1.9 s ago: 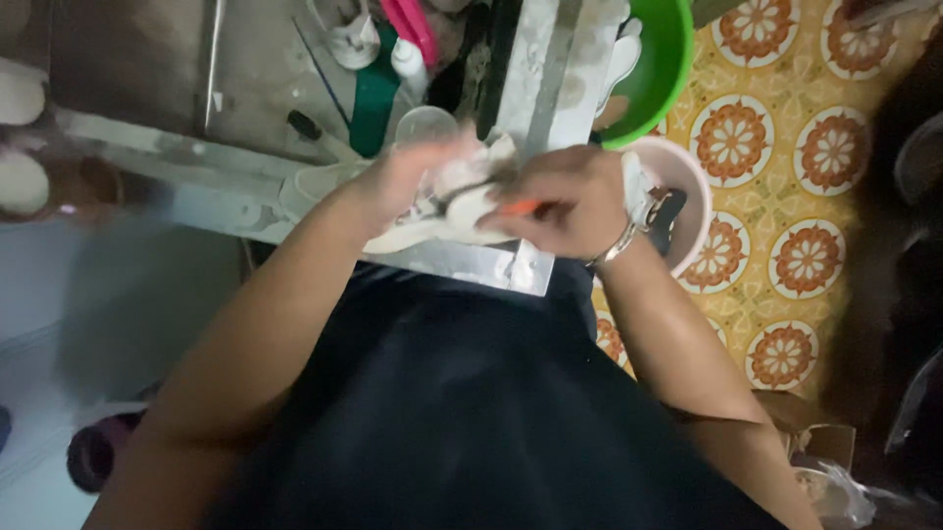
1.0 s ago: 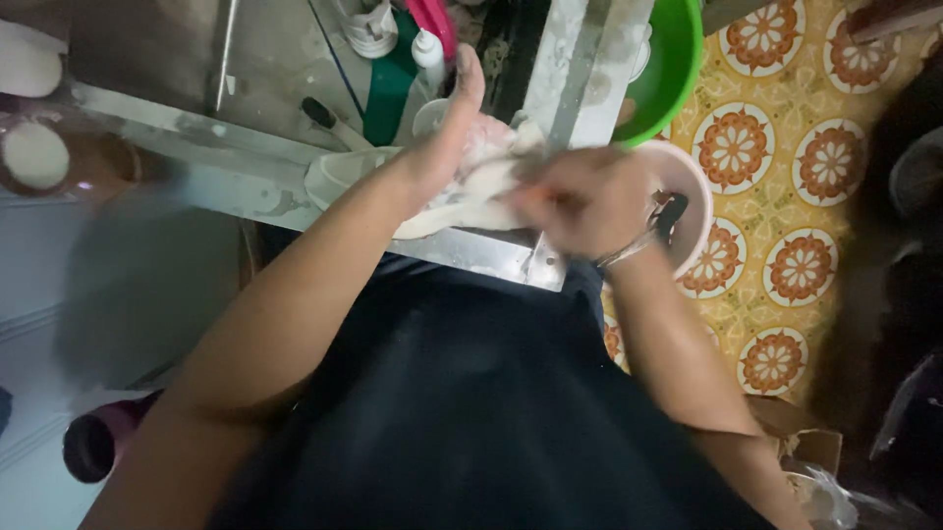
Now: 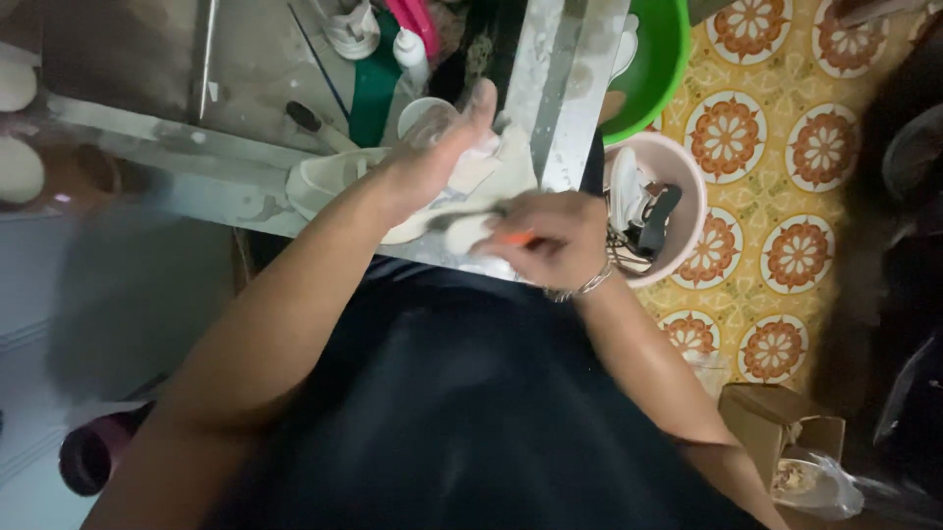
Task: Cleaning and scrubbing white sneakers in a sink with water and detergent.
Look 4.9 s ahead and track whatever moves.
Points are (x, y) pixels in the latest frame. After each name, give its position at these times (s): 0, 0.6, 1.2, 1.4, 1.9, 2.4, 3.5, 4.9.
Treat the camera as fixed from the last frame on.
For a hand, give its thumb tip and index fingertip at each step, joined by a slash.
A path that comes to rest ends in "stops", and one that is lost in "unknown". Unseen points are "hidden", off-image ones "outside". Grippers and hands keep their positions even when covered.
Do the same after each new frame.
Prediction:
white sneaker with gray logo and brown sole: (439, 197) (470, 162) (418, 153) (431, 163) (426, 182) (425, 183) outside outside
orange-handled white scrub brush: (501, 237) (550, 175) (450, 231) (446, 243) (472, 170) (488, 141) outside outside
left hand: (474, 90)/(487, 152) (469, 239)/(452, 185) (450, 277)/(416, 195) (449, 286)/(414, 196) (464, 284)/(419, 194) (463, 277)/(430, 191) outside outside
right hand: (501, 229)/(520, 213) (543, 192)/(558, 163) (445, 243)/(454, 219) (447, 251)/(452, 233) (457, 183)/(466, 164) (470, 146)/(482, 127) outside outside

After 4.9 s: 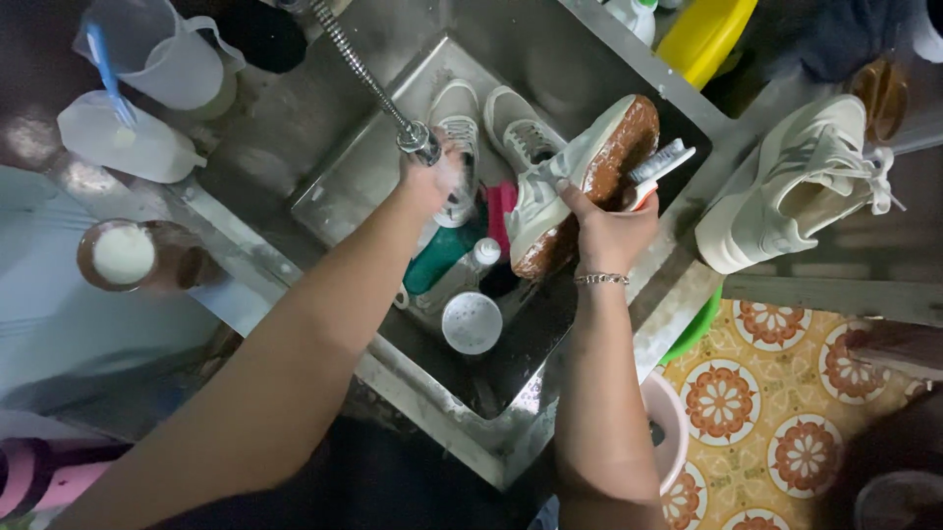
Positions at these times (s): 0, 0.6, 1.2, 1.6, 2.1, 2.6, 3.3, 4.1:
white sneaker with gray logo and brown sole: (581, 184) (561, 200) (502, 250) (501, 239) (519, 219) (527, 209) (567, 186) (589, 174)
orange-handled white scrub brush: (648, 180) (631, 187) (567, 228) (570, 218) (573, 220) (582, 213) (646, 191) (679, 193)
flexible chrome faucet with spray head: (418, 143) (444, 145) (489, 144) (496, 149) (493, 150) (496, 155) (489, 161) (482, 164)
left hand: (426, 124)/(441, 131) (409, 128)/(445, 143) (455, 157)/(480, 156) (465, 158)/(483, 166) (468, 156)/(487, 143) (470, 159)/(488, 150) (459, 160)/(471, 168) (456, 158)/(467, 162)
right hand: (566, 184)/(620, 170) (551, 199)/(600, 181) (501, 258)/(528, 228) (489, 248)/(534, 213) (504, 254)/(567, 229) (506, 245)/(576, 221) (552, 187)/(614, 174) (601, 164)/(644, 160)

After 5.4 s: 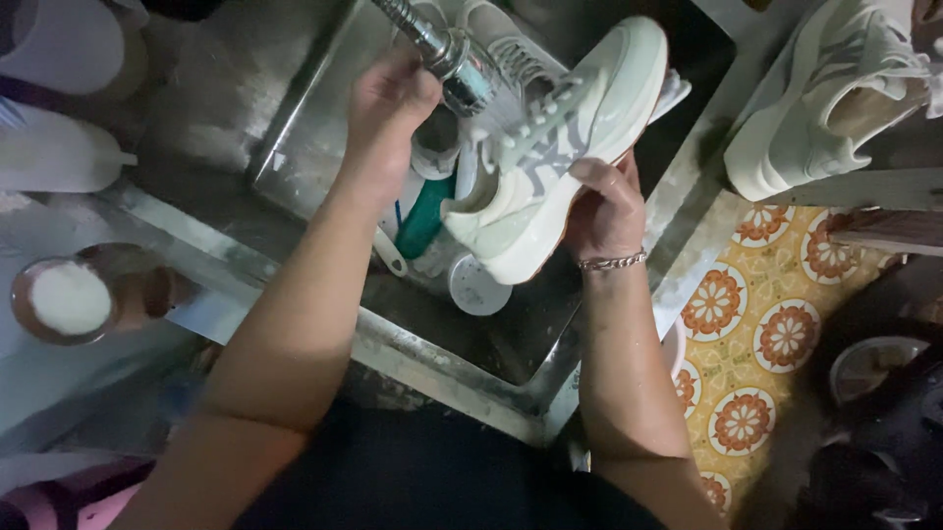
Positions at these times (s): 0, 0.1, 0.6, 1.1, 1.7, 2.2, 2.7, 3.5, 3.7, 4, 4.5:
white sneaker with gray logo and brown sole: (554, 150) (553, 151) (505, 177) (507, 194) (517, 202) (526, 152) (542, 128) (557, 101) (569, 92) (558, 90) (528, 74)
orange-handled white scrub brush: (667, 97) (665, 89) (614, 106) (570, 121) (589, 137) (605, 129) (626, 130) (633, 154) (645, 152) (631, 117) (575, 141)
flexible chrome faucet with spray head: (463, 78) (469, 75) (474, 58) (486, 67) (488, 70) (482, 72) (487, 76) (403, 64) stops
left hand: (434, 81)/(447, 50) (436, 88)/(448, 59) (447, 70)/(442, 72) (455, 75)/(472, 57) (455, 80)/(473, 52) (450, 84)/(466, 68) (452, 82)/(472, 65) (511, 160)/(514, 151) (493, 144)/(509, 116) (480, 136)/(531, 120) (415, 110)/(520, 97)
right hand: (584, 170)/(586, 106) (583, 174)/(576, 112) (581, 143)/(520, 129) (534, 184)/(509, 173) (550, 206)/(539, 195) (555, 143)/(546, 123) (569, 125)/(570, 101) (567, 135)/(630, 130) (577, 129)/(636, 124) (593, 103)/(603, 106) (572, 147)/(608, 129)

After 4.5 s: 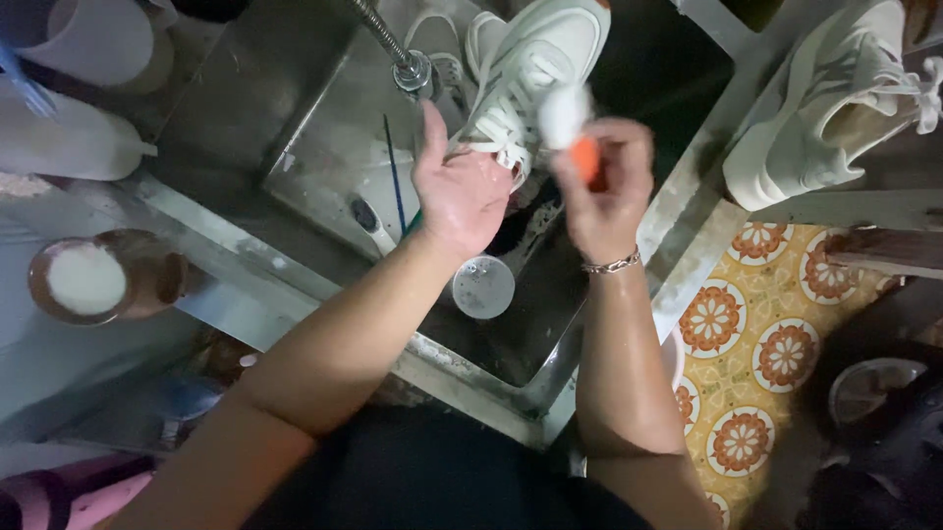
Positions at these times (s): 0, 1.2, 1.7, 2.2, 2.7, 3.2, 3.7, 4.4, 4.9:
white sneaker with gray logo and brown sole: (530, 77) (506, 138) (521, 139) (523, 191) (531, 179) (529, 197) (536, 195) (531, 201) (523, 216)
orange-handled white scrub brush: (575, 140) (600, 236) (553, 256) (508, 276) (522, 255) (564, 242) (572, 251) (512, 272) (533, 256)
left hand: (424, 108)/(523, 100) (413, 156)/(494, 178) (445, 155)/(492, 136) (427, 177)/(503, 154) (438, 178)/(535, 178) (440, 189)/(541, 195) (433, 192)/(537, 205) (423, 193)/(526, 198) (424, 193)/(527, 235)
right hand: (572, 145)/(606, 129) (576, 241)/(593, 229) (477, 273)/(468, 251) (518, 279)/(534, 263) (506, 265)/(526, 253) (538, 257)/(555, 245) (542, 258)/(558, 247) (527, 269)/(542, 250) (528, 258)/(542, 245)

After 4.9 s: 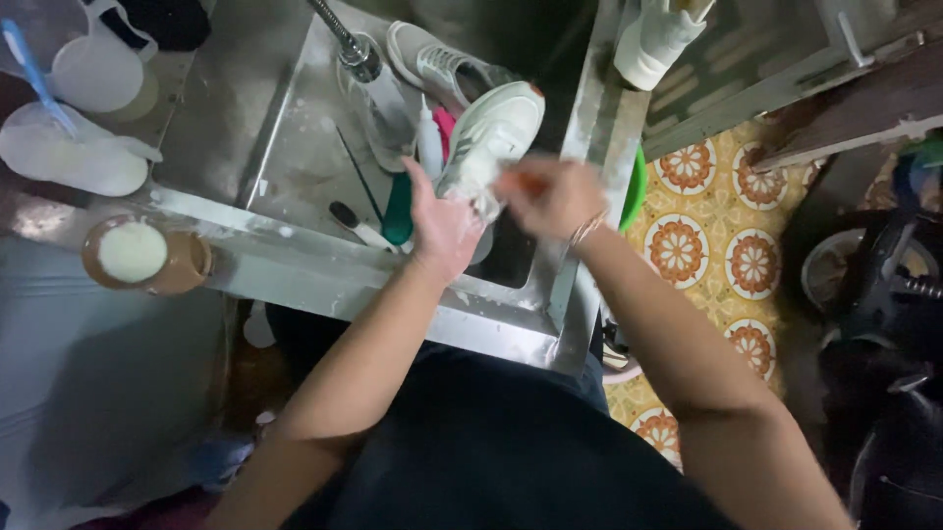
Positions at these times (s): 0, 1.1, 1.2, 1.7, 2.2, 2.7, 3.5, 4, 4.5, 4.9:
orange-handled white scrub brush: (508, 180) (508, 196) (518, 195) (490, 214) (521, 184) (545, 157) (559, 171) (616, 229) (607, 233) (542, 186)
left hand: (405, 159)/(497, 158) (403, 161)/(504, 158) (401, 165)/(489, 145) (388, 159)/(486, 142) (404, 165)/(499, 160) (415, 171)/(500, 167) (457, 196)/(490, 182) (524, 190)/(508, 178) (498, 187)/(474, 170) (501, 203)/(485, 163)
right hand: (505, 181)/(513, 169) (507, 203)/(518, 192) (528, 198)/(534, 191) (508, 210)/(512, 205) (513, 192)/(523, 183) (524, 176)/(530, 168) (546, 172)/(557, 165) (610, 236)/(620, 225) (602, 241)/(612, 233) (531, 197)/(541, 189)

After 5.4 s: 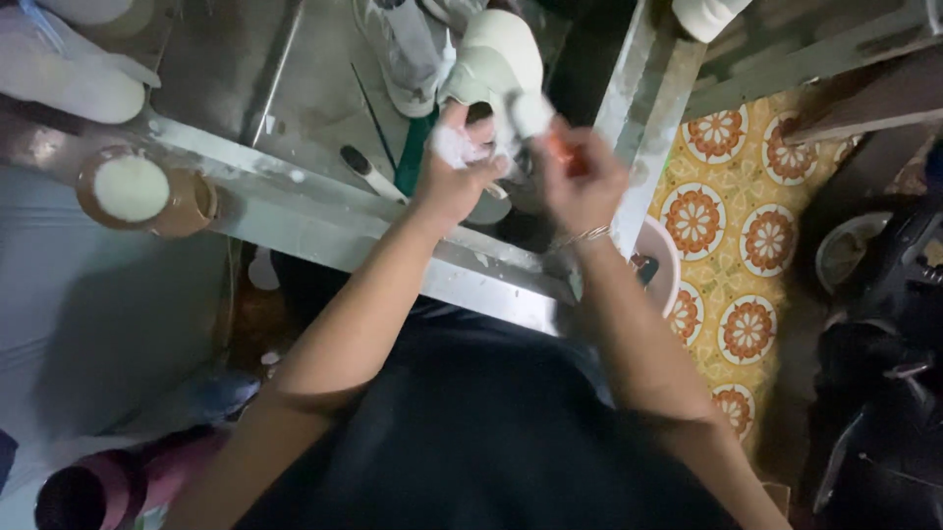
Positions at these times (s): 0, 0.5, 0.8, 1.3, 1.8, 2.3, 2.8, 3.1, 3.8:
white sneaker with gray logo and brown sole: (494, 81) (508, 100) (519, 133) (515, 139) (517, 142) (513, 135) (515, 134) (515, 134) (518, 148)
orange-handled white scrub brush: (548, 135) (540, 139) (577, 117) (563, 128) (550, 140) (533, 173) (525, 182) (527, 184) (581, 118)
left hand: (506, 159)/(494, 89) (508, 167)/(500, 95) (505, 177)/(499, 98) (504, 185)/(502, 115) (501, 187)/(500, 109) (510, 185)/(504, 119) (503, 186)/(501, 116) (502, 188)/(503, 119) (504, 195)/(509, 136)
right hand: (543, 137)/(554, 131) (532, 138)/(551, 133) (553, 123)/(574, 125) (545, 137)/(562, 128) (546, 152)/(573, 137) (544, 172)/(556, 155) (524, 184)/(541, 168) (534, 176)/(550, 168) (550, 141)/(563, 134)

